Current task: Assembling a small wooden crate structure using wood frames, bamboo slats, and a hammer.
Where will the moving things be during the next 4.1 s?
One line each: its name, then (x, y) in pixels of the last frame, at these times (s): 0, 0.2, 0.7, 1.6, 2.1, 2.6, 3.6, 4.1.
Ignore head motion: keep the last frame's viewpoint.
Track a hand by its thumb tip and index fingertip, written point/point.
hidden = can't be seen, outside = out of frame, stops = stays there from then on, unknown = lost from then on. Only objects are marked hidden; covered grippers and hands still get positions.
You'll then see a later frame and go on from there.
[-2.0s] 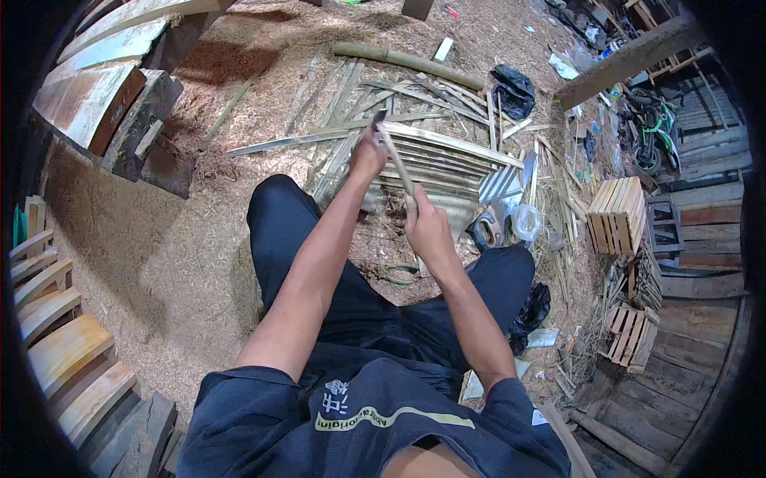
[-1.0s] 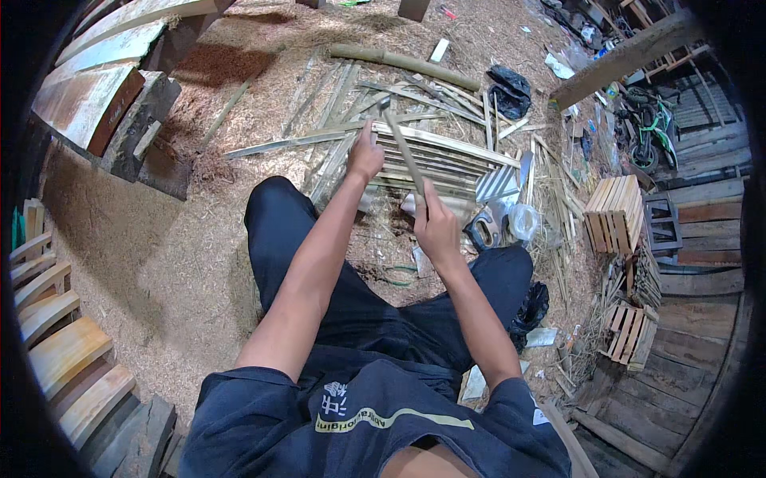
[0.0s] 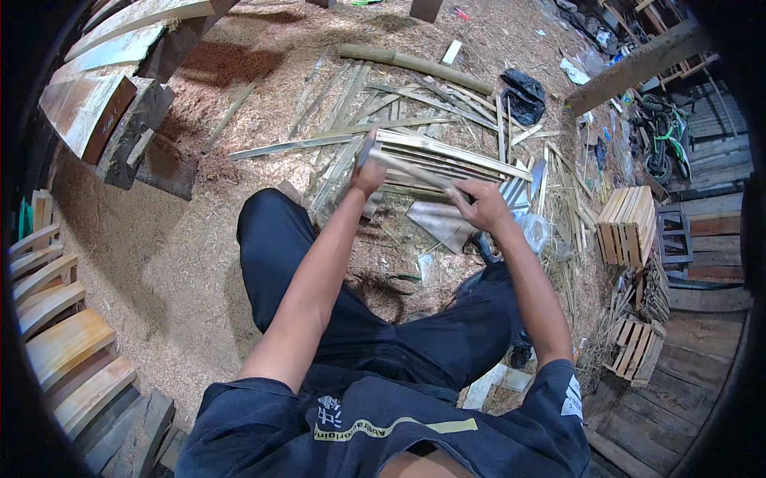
wooden-handled hammer: (413, 172) (421, 163) (410, 169) (411, 160) (416, 148) (412, 153) (453, 189) (463, 229)
left hand: (383, 157)/(378, 128) (382, 167)/(375, 133) (379, 169)/(374, 143) (378, 165)/(375, 129) (379, 164)/(377, 132) (378, 165)/(377, 130) (374, 183)/(362, 159) (425, 225)/(429, 220)
right hand: (451, 190)/(451, 183) (450, 192)/(451, 185) (448, 187)/(450, 181) (430, 204)/(431, 199) (432, 193)/(435, 200) (423, 205)/(426, 203) (421, 221)/(429, 221) (438, 253)/(441, 255)

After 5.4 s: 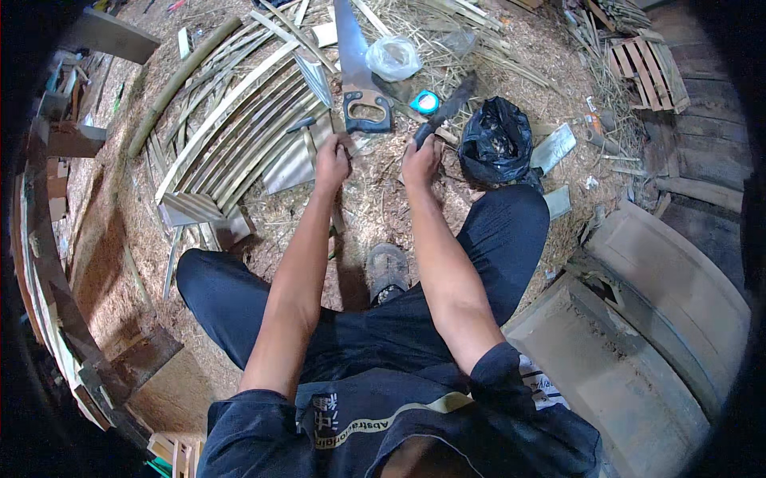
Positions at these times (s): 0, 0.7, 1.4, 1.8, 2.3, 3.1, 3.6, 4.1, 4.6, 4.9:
yellow and green pliers: (325, 248) (325, 248) (325, 248) (325, 248) (324, 261) (197, 210) (186, 223) (192, 223) (193, 205) (186, 206)
machete with curved dark handle: (443, 114) (437, 119) (438, 130) stops
left hand: (342, 145)/(348, 135) (361, 160)/(361, 146) (331, 251)/(331, 227) (308, 301)/(305, 282) (303, 284)/(294, 271) (185, 215)/(192, 210) (173, 225)/(181, 213) (189, 222)/(194, 213) (185, 209)/(191, 207) (181, 210)/(185, 211)
right hand: (413, 139)/(429, 134) (396, 168)/(403, 147) (394, 287)/(414, 262) (360, 301)/(359, 284) (330, 256)/(332, 246) (198, 224)/(201, 231) (183, 230)/(194, 249) (188, 237)/(194, 222) (192, 212)/(198, 199) (186, 222)/(196, 203)

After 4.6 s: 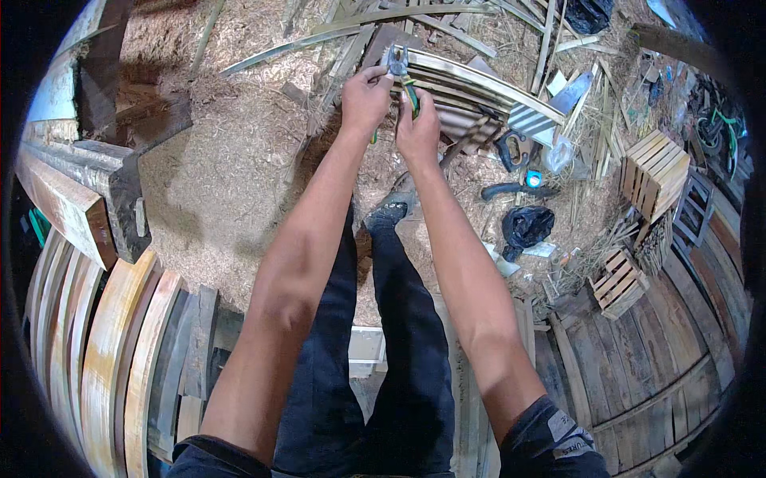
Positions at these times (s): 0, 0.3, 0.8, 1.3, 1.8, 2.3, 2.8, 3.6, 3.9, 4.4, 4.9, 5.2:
yellow and green pliers: (399, 81) (396, 78) (397, 76) (391, 78) (390, 78) (390, 80) (391, 86) (394, 87) (398, 89) (422, 88) (453, 147) (439, 158)
left hand: (390, 77)/(387, 72) (389, 75)/(381, 70) (385, 75)/(382, 71) (378, 86)/(378, 62) (393, 90)/(397, 49) (390, 85)/(396, 50) (386, 79)/(396, 48) (381, 80)/(395, 46) (382, 93)/(395, 45) (381, 95)/(392, 48) (384, 110)/(360, 70) (396, 151)/(393, 147)
right hand: (404, 98)/(411, 89) (394, 100)/(406, 89) (400, 98)/(406, 88) (369, 110)/(402, 94) (374, 108)/(402, 104) (368, 111)/(392, 106) (369, 114)/(382, 106) (372, 119)/(379, 105) (380, 119)/(385, 107) (434, 136)/(411, 118) (425, 154)/(439, 152) (433, 161)/(431, 168)

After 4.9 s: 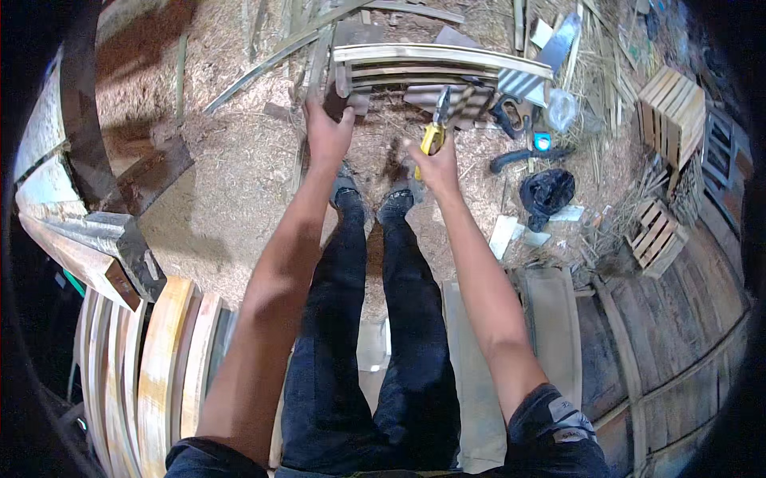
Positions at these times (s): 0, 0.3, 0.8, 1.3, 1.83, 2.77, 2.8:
yellow and green pliers: (434, 129) (426, 143) (458, 172) (476, 149) (475, 156) stops
clear plastic bag: (560, 110) (560, 110) (560, 110) (560, 110) (540, 106) stops
left hand: (355, 109)/(319, 78) (383, 145)/(382, 141) (431, 181)/(432, 172) (462, 158)/(462, 150) (530, 100)/(533, 93) (526, 100)/(535, 85) (528, 100)/(536, 86)
right hand: (408, 142)/(427, 136) (422, 147)/(424, 153) (455, 182)/(454, 182) (475, 159)/(477, 159) (540, 107)/(541, 102) (540, 95)/(540, 87) (543, 95)/(543, 88)

